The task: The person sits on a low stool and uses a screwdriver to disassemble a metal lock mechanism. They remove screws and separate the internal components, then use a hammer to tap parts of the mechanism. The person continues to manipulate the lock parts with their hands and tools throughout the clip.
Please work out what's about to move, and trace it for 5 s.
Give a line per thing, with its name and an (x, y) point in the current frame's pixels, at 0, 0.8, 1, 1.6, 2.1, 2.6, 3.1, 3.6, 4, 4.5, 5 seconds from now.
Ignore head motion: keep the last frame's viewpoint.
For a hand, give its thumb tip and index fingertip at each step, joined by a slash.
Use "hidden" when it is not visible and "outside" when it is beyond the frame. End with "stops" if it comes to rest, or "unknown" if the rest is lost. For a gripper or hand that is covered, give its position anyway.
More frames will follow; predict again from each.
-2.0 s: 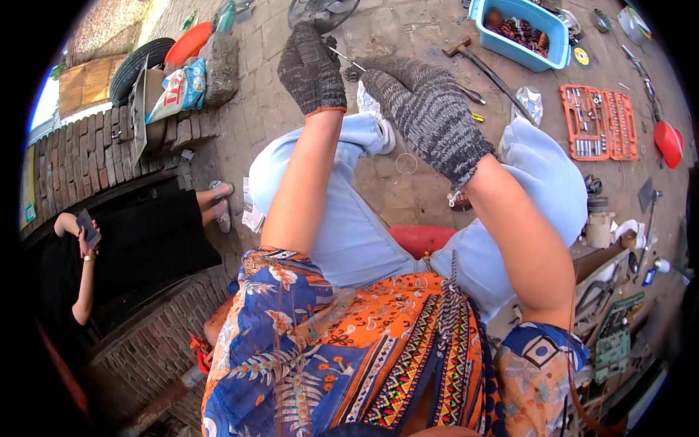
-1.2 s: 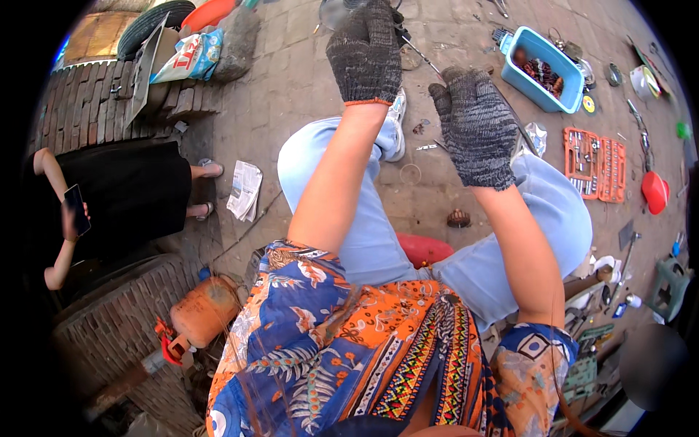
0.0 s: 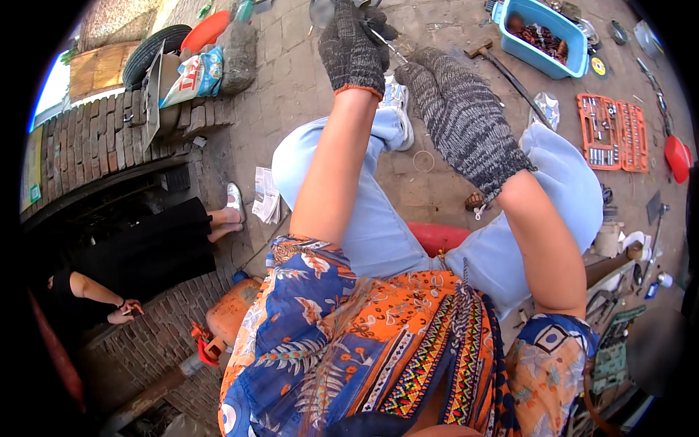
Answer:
green-handled screwdriver: (399, 55) (410, 54) (407, 47) (384, 59) (425, 54) (452, 88) (448, 86) (423, 83) (424, 73) (404, 73) (383, 69)
metal lock mechanism with coiled wire: (368, 24) (373, 24) (368, 16) (366, 37) (339, 23) (387, 34) (391, 43) (397, 58) (403, 47) (384, 56) (367, 52)
left hand: (339, 2)/(365, 13) outside outside outside/(373, 25) (288, 3)/(306, 36) outside/(377, 26) outside/(394, 30) (386, 2)/(408, 50) (363, 2)/(392, 39) (363, 9)/(382, 46) (339, 16)/(361, 29)
right hand: (421, 103)/(404, 74) (438, 95)/(427, 62) (420, 95)/(412, 60) (430, 100)/(429, 74) (448, 94)/(437, 65) (462, 110)/(454, 77) (463, 111)/(459, 79) (452, 113)/(441, 83) (438, 110)/(432, 86) (431, 103)/(427, 92) (408, 103)/(410, 94)

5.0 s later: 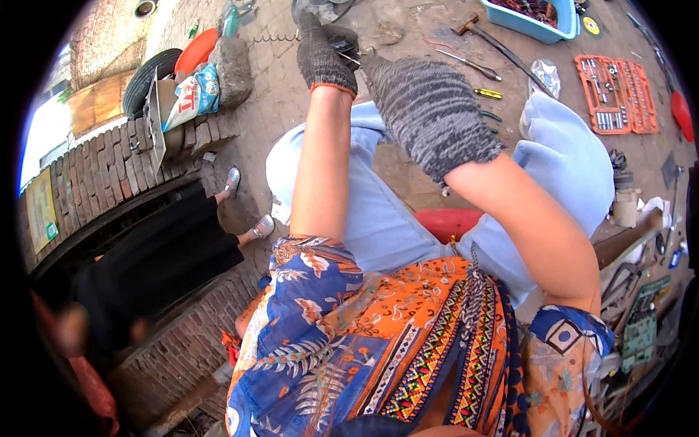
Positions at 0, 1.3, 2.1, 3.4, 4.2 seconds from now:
green-handled screwdriver: (354, 61) (344, 66) (350, 70) hidden (426, 90)
metal lock mechanism with coiled wire: (342, 47) (329, 49) (333, 55) (357, 45) (339, 26)
left hand: (305, 17)/(332, 25) (290, 26)/(325, 36) (304, 36)/(334, 43) (277, 2)/outside outside
right hand: (385, 91)/(387, 81) (359, 81)/(361, 82) (365, 82)/(361, 76) (407, 84)/(408, 60) (406, 92)/(410, 91)

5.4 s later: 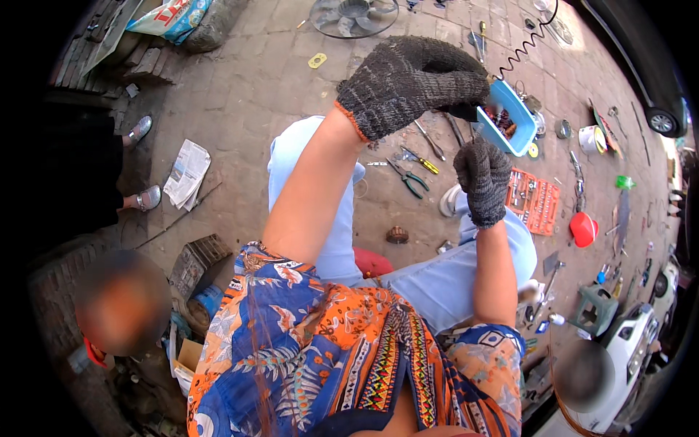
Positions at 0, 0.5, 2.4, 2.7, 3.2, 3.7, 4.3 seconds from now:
metal lock mechanism with coiled wire: (481, 98) (527, 127) (504, 173) (505, 153) (499, 89) (499, 80) (476, 59)
left hand: (473, 86)/(479, 77) (512, 115)/(522, 113) (506, 204)/(547, 169) (518, 195)/(538, 156) (529, 118)/(516, 107) (521, 110)/(508, 106) (509, 83)/(504, 84)
right hand: (472, 145)/(459, 161) (506, 163)/(504, 170) (459, 157)/(462, 145) (454, 161)/(467, 140) (490, 145)/(494, 132) (469, 150)/(474, 120) (490, 120)/(492, 109)

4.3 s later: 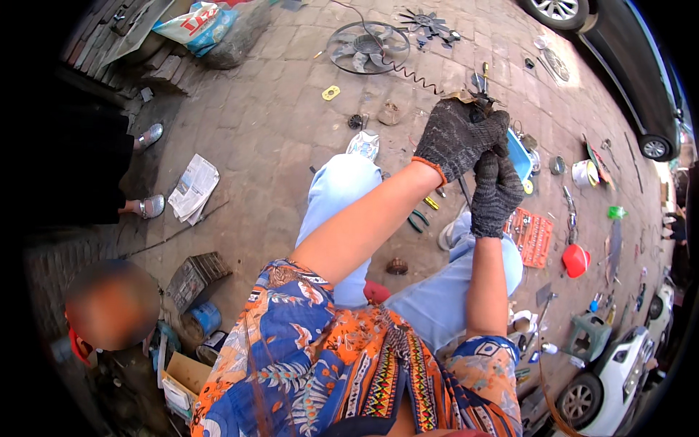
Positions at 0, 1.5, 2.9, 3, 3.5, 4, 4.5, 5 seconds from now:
green-handled screwdriver: hidden (485, 147) (462, 141) (474, 138) (448, 97) (388, 124) (354, 115) (370, 157)
metal lock mechanism with coiled wire: (476, 103) (463, 70) (434, 95) (447, 96) (425, 114) (407, 129) (392, 142) (387, 176)
hammer with rusty head: (471, 178) (471, 178) (471, 178) (471, 178) (471, 178) (462, 192) stops
left hand: (503, 124)/(499, 124) (479, 72)/(494, 101) (457, 140)/(473, 126) (455, 135)/(462, 125) (456, 123)/(447, 116) (405, 132)/(408, 139) (370, 120)/(378, 129) (387, 168)/(391, 173)
right hand: (485, 156)/(487, 147) (483, 154)/(484, 151) (477, 137)/(482, 124) (484, 138)/(478, 126) (516, 191)/(510, 191) (463, 216)/(472, 207) (458, 209)/(467, 207) (456, 206)/(458, 217)

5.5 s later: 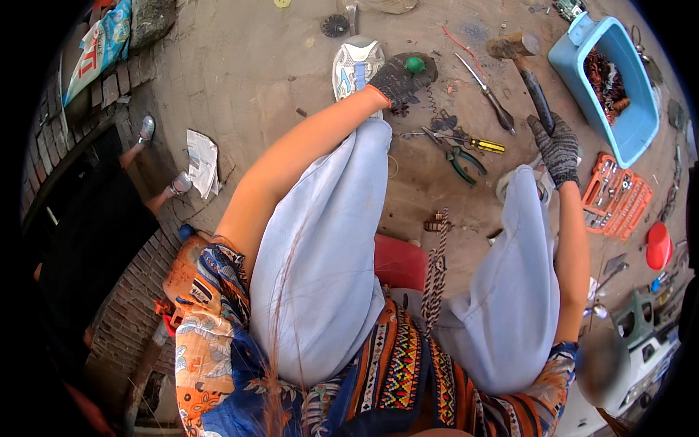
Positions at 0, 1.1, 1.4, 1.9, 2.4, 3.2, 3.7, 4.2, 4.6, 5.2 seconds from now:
green-handled screwdriver: (414, 66) (421, 72) (407, 61) (408, 64) (445, 67) (446, 79) (427, 89) (527, 105) (524, 112) (516, 127)
metal lock mechanism with coiled wire: (402, 107) (422, 64) (428, 51) (428, 51) (431, 49) (443, 48) (452, 47) (544, 84) (525, 144) (545, 153)
hammer with rusty head: (530, 81) (498, 121) (511, 127) (527, 126) (488, 134) (494, 163) (543, 107) (527, 101) stops
left hand: (427, 80)/(432, 69) (438, 85)/(444, 63) (428, 67)/(429, 59) (427, 68)/(425, 58) (448, 76)/(445, 64) (445, 90)/(451, 67) (440, 87)/(452, 68) (472, 144)/(511, 147) (525, 166)/(556, 94) (532, 184)/(552, 129)
right hand: (528, 117)/(539, 120) (512, 164)/(520, 167) (521, 164)/(525, 167) (530, 160)/(530, 164) (506, 163)/(524, 157) (510, 168)/(519, 153) (546, 137)/(557, 146) (511, 121)/(503, 101) (499, 147)/(492, 124) (492, 165)/(488, 135)

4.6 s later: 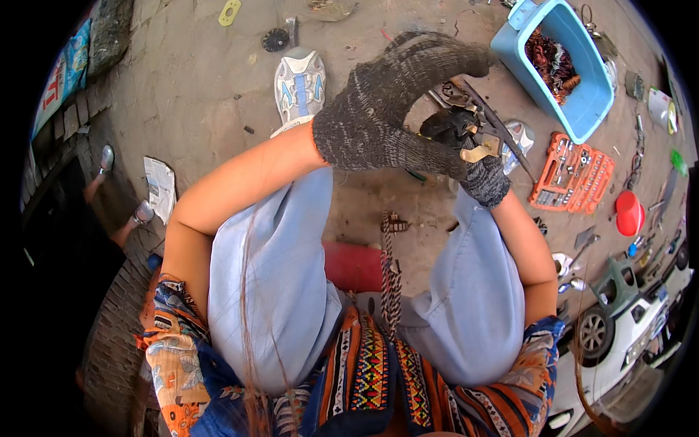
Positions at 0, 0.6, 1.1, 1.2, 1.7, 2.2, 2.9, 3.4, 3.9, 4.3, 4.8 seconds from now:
green-handled screwdriver: (462, 101) (454, 116) (446, 131) (445, 120) (432, 97) (472, 132) (428, 120) (422, 118) (380, 92) (427, 77) (412, 82)
metal lock mechanism with coiled wire: (467, 133) (486, 138) (417, 71) (396, 73) (411, 87) (346, 64) (371, 72) (371, 72) (353, 70) (366, 71) (397, 90)
left hand: (460, 153)/(485, 76) (473, 170)/(488, 112) (421, 77)/(436, 68) (400, 51)/(422, 65) (413, 76)/(416, 69) (340, 44)/(366, 83) (365, 46)/(393, 87) (369, 51)/(393, 96) (351, 51)/(372, 100) (360, 43)/(385, 77) (385, 63)/(412, 87)
right hand: (440, 140)/(432, 119) (435, 158)/(428, 129) (438, 159)/(437, 104) (446, 147)/(445, 102) (455, 139)/(445, 109) (473, 148)/(468, 118) (433, 139)/(432, 107) (425, 133)/(421, 106) (417, 143)/(404, 105) (398, 110)/(415, 63) (392, 110)/(400, 76)

